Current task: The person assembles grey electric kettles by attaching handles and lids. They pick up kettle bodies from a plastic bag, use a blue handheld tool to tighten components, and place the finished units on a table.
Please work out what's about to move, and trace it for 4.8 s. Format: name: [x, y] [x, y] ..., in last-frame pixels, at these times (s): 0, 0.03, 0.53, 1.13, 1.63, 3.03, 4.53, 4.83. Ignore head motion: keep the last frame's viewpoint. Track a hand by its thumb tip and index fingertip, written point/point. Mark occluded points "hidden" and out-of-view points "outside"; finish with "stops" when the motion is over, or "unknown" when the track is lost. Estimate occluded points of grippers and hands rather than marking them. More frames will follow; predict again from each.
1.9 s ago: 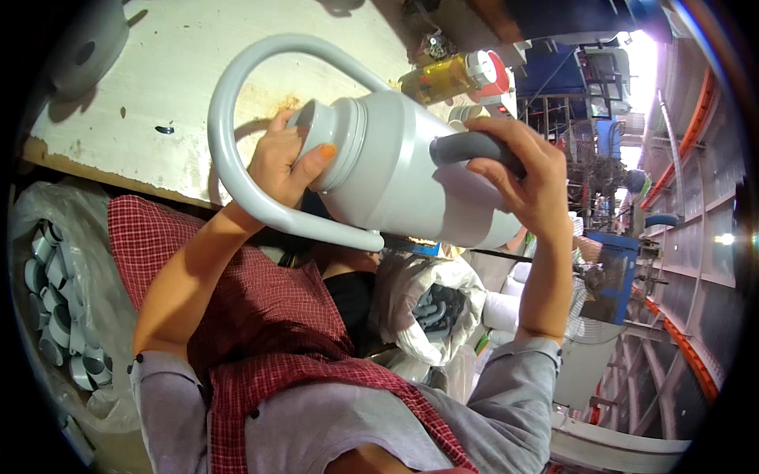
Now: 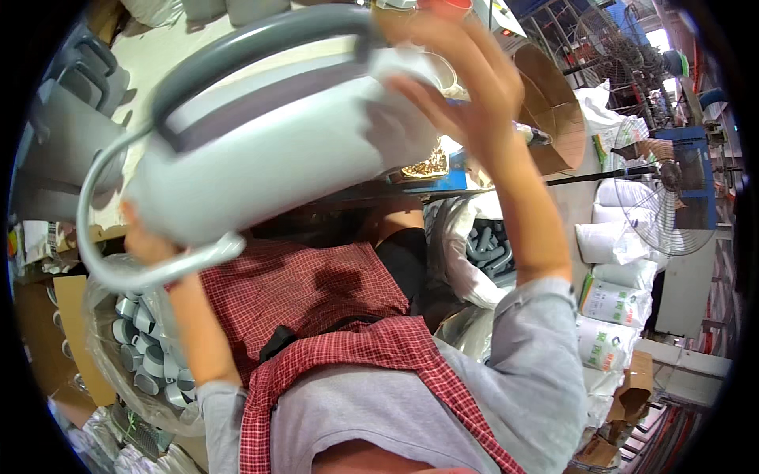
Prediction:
light grey kettle body with loop handle: [279, 154] [268, 157] [228, 193] [209, 197] [199, 194] [219, 195] [260, 148] [267, 143]
dark grey side handle: [255, 41] [215, 65] [152, 128] [112, 138] [95, 145] [132, 139] [242, 89] [234, 82]
left hand: [126, 206]/[148, 199] [114, 230]/[132, 217] [105, 281]/[121, 257] [108, 291]/[119, 268] [105, 296]/[115, 267] [110, 292]/[121, 269] [122, 223]/[147, 204] [130, 205]/[154, 192]
right hand: [375, 99]/[379, 66] [409, 115]/[419, 89] [431, 148]/[426, 135] [317, 83]/[324, 82] [312, 81]/[313, 80] [341, 88]/[328, 76] [393, 127]/[411, 85] [389, 125]/[405, 84]

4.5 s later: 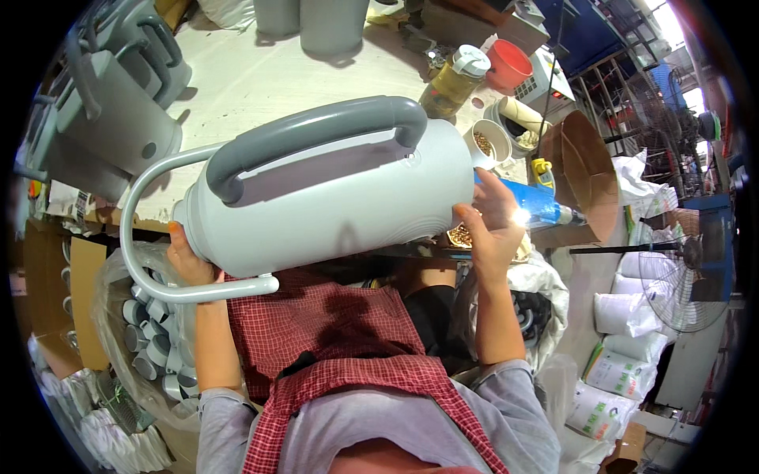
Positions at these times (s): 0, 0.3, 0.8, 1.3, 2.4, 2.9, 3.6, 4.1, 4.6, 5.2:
light grey kettle body with loop handle: [330, 199] [335, 194] [322, 197] [324, 198] [324, 195] [304, 192] [229, 238] [295, 297] [294, 306] [216, 353]
dark grey side handle: [314, 127] [306, 116] [305, 112] [311, 115] [280, 82] [301, 91] [143, 178] [205, 186] [192, 187] [282, 374]
round grey base cap: hidden hidden hidden hidden hidden hidden [559, 358] [438, 221] [453, 251] [360, 231]
left hand: [171, 226]/[199, 213] [182, 211]/[207, 202] [176, 209]/[208, 210] [177, 204]/[206, 209] [296, 205]/[302, 193] [360, 254]/[359, 239] [228, 254]/[246, 238] [163, 313]/[178, 289] [172, 308]/[177, 287] [108, 404]/[121, 385]
right hand: [457, 208]/[480, 170] [453, 205]/[474, 167] [410, 123]/[409, 94] [410, 143]/[406, 111] [425, 188]/[438, 149] [554, 430]/[554, 429] [581, 387]/[595, 369] [449, 344]/[474, 245] [429, 357]/[488, 297] [305, 217]/[299, 222]

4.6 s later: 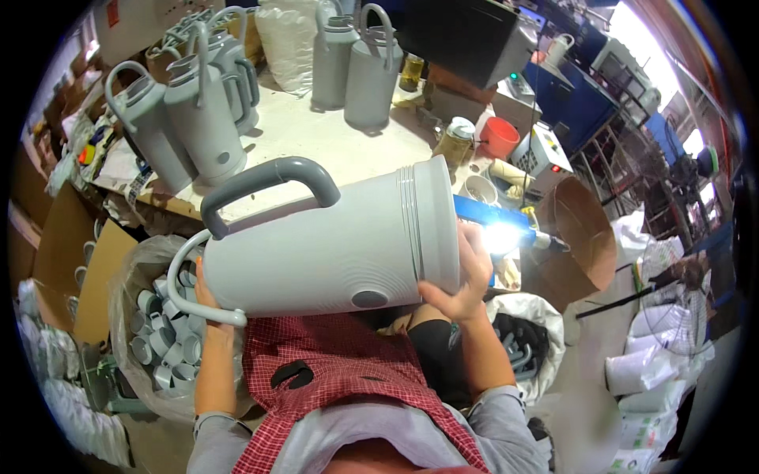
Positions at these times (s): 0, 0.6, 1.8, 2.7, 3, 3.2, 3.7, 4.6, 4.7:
light grey kettle body with loop handle: [320, 251] [227, 288] [226, 201] [249, 113] [228, 86] [223, 79] [263, 102] stops
dark grey side handle: [261, 177] [291, 330] [198, 137] [311, 116] [279, 87] [267, 80] [247, 88] stops
round grey base cap: [436, 228] [374, 235] [331, 188] [272, 185] [256, 147] [248, 134] [241, 124] hidden hidden
light grey kettle body with loop handle: hidden hidden [298, 71] [298, 71] [298, 71] [298, 71] [298, 71] [258, 127] [256, 187]
left hand: [213, 257]/[223, 244] [113, 299]/[135, 294] [137, 215]/[150, 206] [125, 110]/[122, 109] [118, 129]/[121, 130] [124, 125]/[119, 127] [121, 151]/[112, 152] [238, 230]/[240, 228] [203, 218]/[198, 204]
right hand: [415, 282]/[449, 215] [340, 197]/[332, 215] [332, 143]/[338, 101] [298, 116]/[307, 118] [269, 85]/[282, 88] [256, 79]/[267, 81] [293, 31]/[313, 12] [278, 21]/[277, 33] [247, 92]/[257, 100]

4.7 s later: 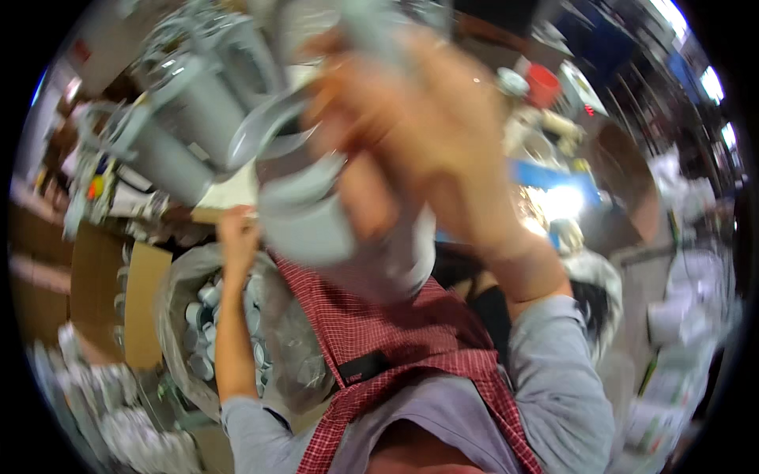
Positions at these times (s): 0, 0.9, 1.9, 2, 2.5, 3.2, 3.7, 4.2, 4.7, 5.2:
light grey kettle body with loop handle: [344, 213] [378, 308] [363, 298] [364, 296] [359, 297] [339, 223] [369, 213] [509, 184] [509, 191] [470, 179]
left hand: [254, 223]/[244, 210] [282, 272]/[276, 250] [241, 293]/[243, 286] [243, 295]/[244, 286] [248, 306]/[248, 295] [225, 271]/[235, 262] [237, 247]/[251, 237] [447, 189]/[426, 172] [443, 188]/[422, 172] [386, 174]/[377, 162]
right hand: [320, 89]/[328, 95] [528, 213]/[526, 208] [479, 141]/[482, 142] [481, 143]/[481, 142] [504, 207]/[504, 198] [505, 143]/[502, 135] [503, 173]/[508, 147] [592, 207]/[595, 196] [588, 211]/[591, 201] [589, 305]/[600, 301]

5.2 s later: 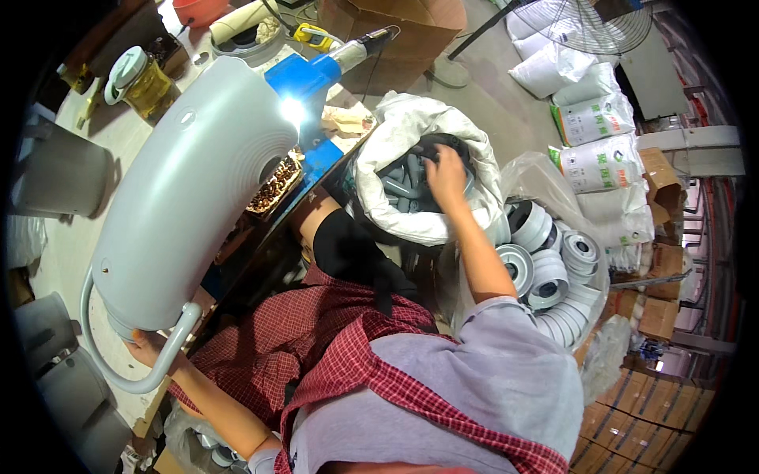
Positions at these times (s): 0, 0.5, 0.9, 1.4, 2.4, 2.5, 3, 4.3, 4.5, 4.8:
light grey kettle body with loop handle: [190, 196] [179, 191] [176, 207] [138, 256] [139, 252] [140, 252] [140, 257] [134, 272] [135, 270] [143, 244]
dark grey side handle: hidden [433, 143] [142, 177] [107, 236] [91, 230] [89, 229] [96, 245] [100, 238] [105, 237] [96, 235]
left hand: [132, 332]/[124, 309] [135, 328]/[129, 309] [157, 295]/[142, 282] [159, 299]/[132, 281] [159, 296]/[131, 277] [160, 296]/[132, 277] [160, 293]/[131, 278] [156, 302]/[129, 286] [157, 295]/[135, 279] [123, 288]/[138, 271]
right hand: [429, 159]/[438, 145] [437, 148]/[445, 132] [168, 177]/[101, 163] [122, 232]/[87, 236] [104, 229]/[72, 231] [107, 227]/[73, 235] [114, 248]/[85, 248] [118, 238]/[92, 246] [121, 238]/[96, 243] [111, 263]/[92, 221]

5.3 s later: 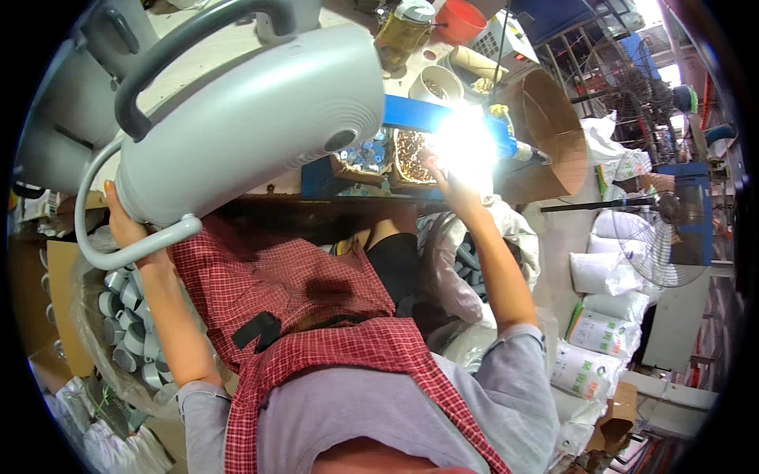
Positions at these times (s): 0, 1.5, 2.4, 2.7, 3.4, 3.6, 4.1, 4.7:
light grey kettle body with loop handle: [255, 124] [198, 164] [203, 188] [212, 182] [227, 178] [224, 158] [265, 139] [270, 148]
dark grey side handle: [184, 38] [117, 95] [122, 117] [128, 110] [154, 102] [165, 93] [242, 87] [243, 66]
left hand: [109, 185]/[132, 173] [84, 245]/[102, 226] [89, 262]/[104, 242] [90, 255]/[106, 234] [95, 241]/[116, 225] [98, 232]/[119, 214] [120, 188]/[143, 171] [128, 173]/[150, 164]
right hand: [430, 161]/[430, 154] [318, 83]/[332, 81] [368, 161]/[368, 158] [363, 98]/[359, 84] [338, 85]/[333, 73] [333, 90]/[334, 75] [380, 111]/[394, 75] [372, 86]/[383, 50]

